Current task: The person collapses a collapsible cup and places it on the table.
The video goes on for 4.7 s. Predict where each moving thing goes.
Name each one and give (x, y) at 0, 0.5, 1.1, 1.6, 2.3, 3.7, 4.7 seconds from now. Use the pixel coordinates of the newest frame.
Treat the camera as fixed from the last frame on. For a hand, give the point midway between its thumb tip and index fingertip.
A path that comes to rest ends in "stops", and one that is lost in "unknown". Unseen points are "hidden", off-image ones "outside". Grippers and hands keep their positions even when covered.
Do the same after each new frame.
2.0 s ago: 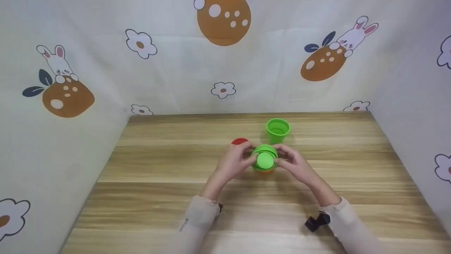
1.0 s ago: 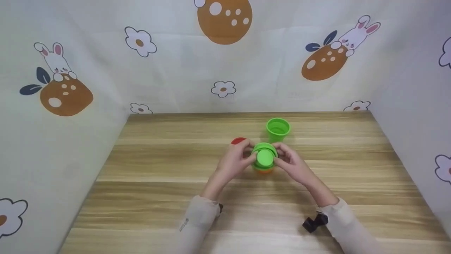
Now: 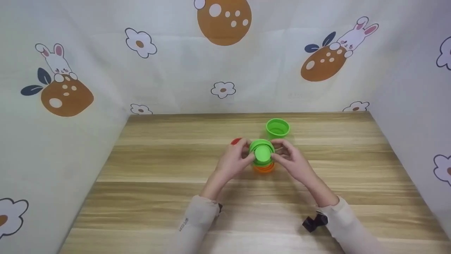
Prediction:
green collapsible cup: (262, 152) (264, 149) (263, 149) (263, 151) (262, 149) (257, 148) (246, 146)
left hand: (251, 154) (251, 154) (253, 153) (254, 156) (255, 155) (248, 153) (237, 147)
right hand: (267, 151) (268, 154) (268, 151) (266, 154) (264, 151) (261, 150) (254, 148)

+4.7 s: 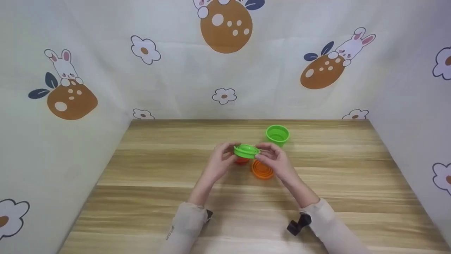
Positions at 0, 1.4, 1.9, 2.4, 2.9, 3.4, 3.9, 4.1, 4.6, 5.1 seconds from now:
green collapsible cup: (246, 151) (214, 164) stops
left hand: (237, 152) (207, 167) (205, 169) (205, 168) (205, 168) (207, 161) (223, 143) (233, 135) (250, 128) (259, 131)
right hand: (254, 153) (221, 165) (222, 166) (222, 166) (222, 165) (228, 155) (246, 134) (259, 126) (283, 123) (282, 133)

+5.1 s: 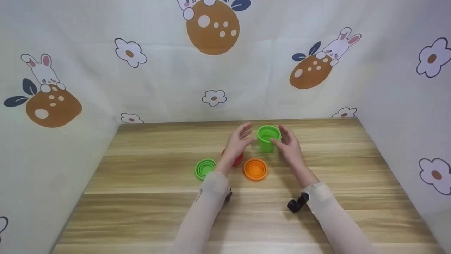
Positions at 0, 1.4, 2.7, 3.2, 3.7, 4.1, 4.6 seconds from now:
green collapsible cup: (268, 138) (268, 139) (260, 151) (259, 158) (257, 162) (256, 164) (255, 165)
left hand: (250, 132) (253, 138) (251, 144) (252, 151) (251, 155) stops
right hand: (274, 134) (270, 137) (265, 143) (262, 149) (260, 150) (258, 156) (258, 158)

